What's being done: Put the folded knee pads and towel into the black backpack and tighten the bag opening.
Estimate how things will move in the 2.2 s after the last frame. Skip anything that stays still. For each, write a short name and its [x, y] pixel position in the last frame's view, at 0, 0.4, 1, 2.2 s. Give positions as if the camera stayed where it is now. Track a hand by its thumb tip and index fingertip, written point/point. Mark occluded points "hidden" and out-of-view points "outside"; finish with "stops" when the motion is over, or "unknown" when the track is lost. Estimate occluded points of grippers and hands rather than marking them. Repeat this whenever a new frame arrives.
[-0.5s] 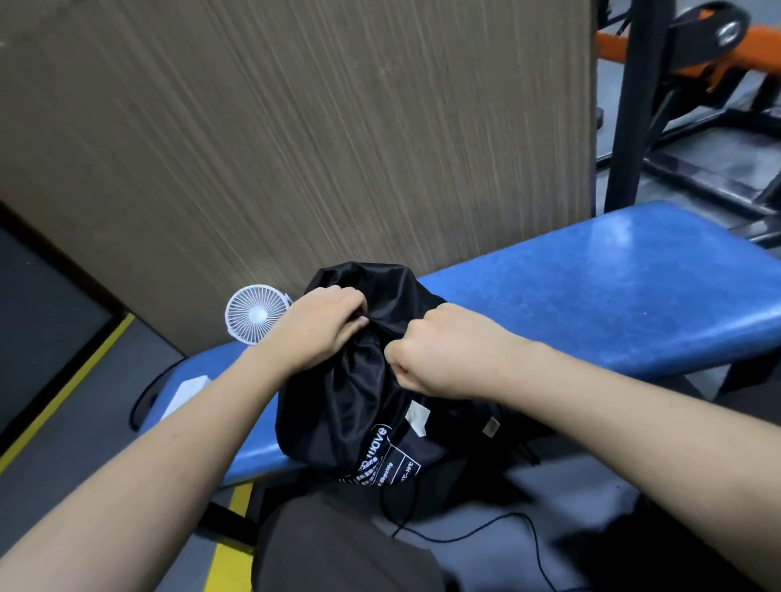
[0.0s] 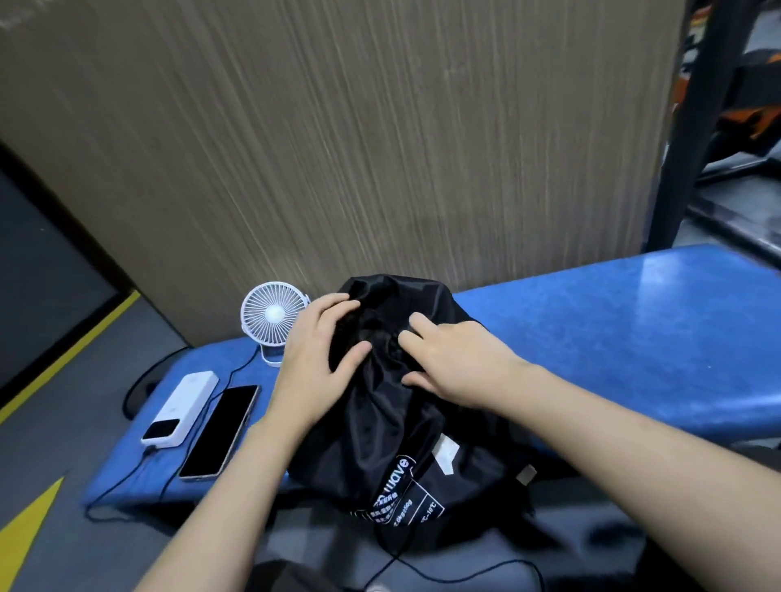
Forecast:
black drawstring backpack: [405, 405] [394, 406] [407, 409] [689, 336]
left hand: [364, 340]/[355, 303] [330, 419]/[293, 353] [385, 424]/[363, 370] [674, 319]/[632, 284]
right hand: [400, 376]/[412, 341] [392, 382]/[407, 287] [398, 395]/[401, 335] [693, 308]/[718, 261]

